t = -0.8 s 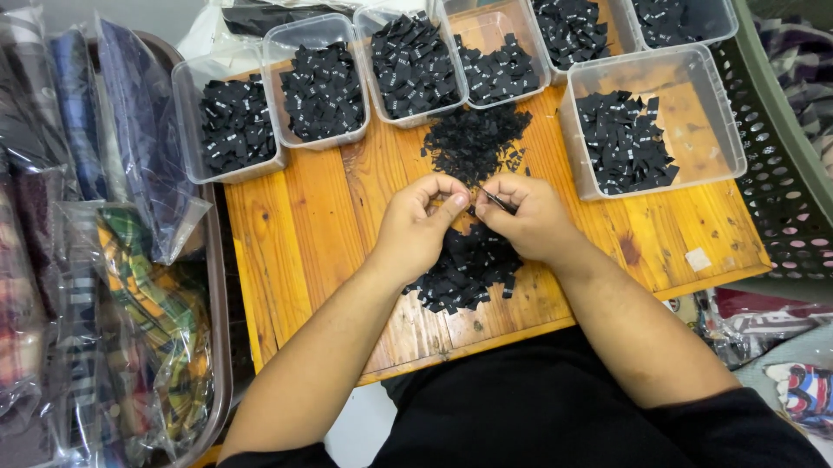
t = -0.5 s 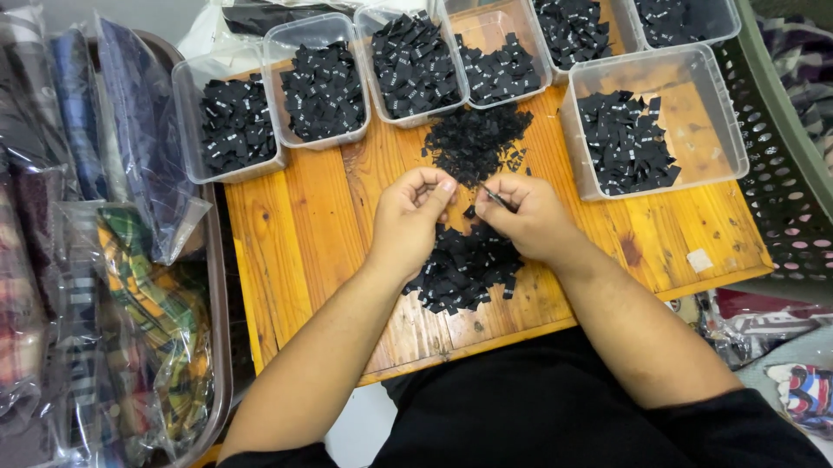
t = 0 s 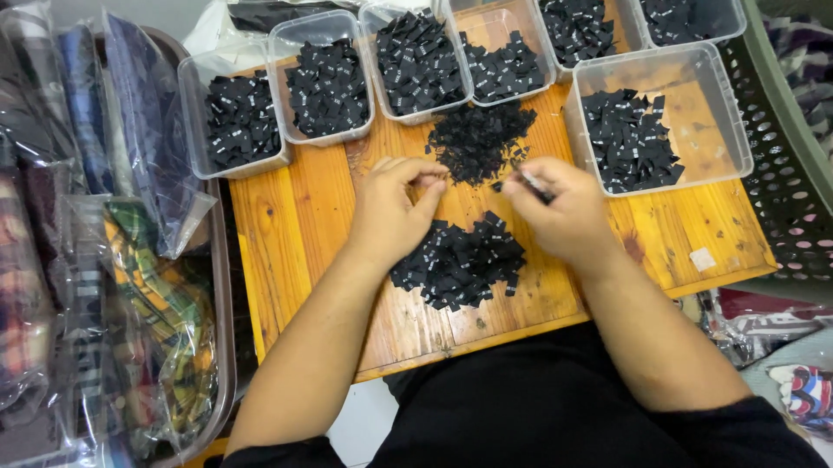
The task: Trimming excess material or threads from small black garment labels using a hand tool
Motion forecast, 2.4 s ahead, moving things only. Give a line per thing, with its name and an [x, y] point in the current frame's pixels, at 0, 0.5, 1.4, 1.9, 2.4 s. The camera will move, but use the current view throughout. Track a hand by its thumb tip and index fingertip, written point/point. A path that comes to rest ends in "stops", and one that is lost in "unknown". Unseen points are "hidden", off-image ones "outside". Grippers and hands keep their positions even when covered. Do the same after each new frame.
black thread snips: [534, 187] [652, 144] [484, 231] [486, 158] [487, 154]
left hand: [441, 184]/[447, 173] [434, 224]/[440, 211] [436, 174]/[440, 163] [453, 157]/[453, 146] [441, 156]/[440, 151]
right hand: [507, 184]/[508, 179] [644, 150]/[645, 132] [491, 230]/[487, 224] [465, 165]/[458, 146] [460, 156]/[463, 165]

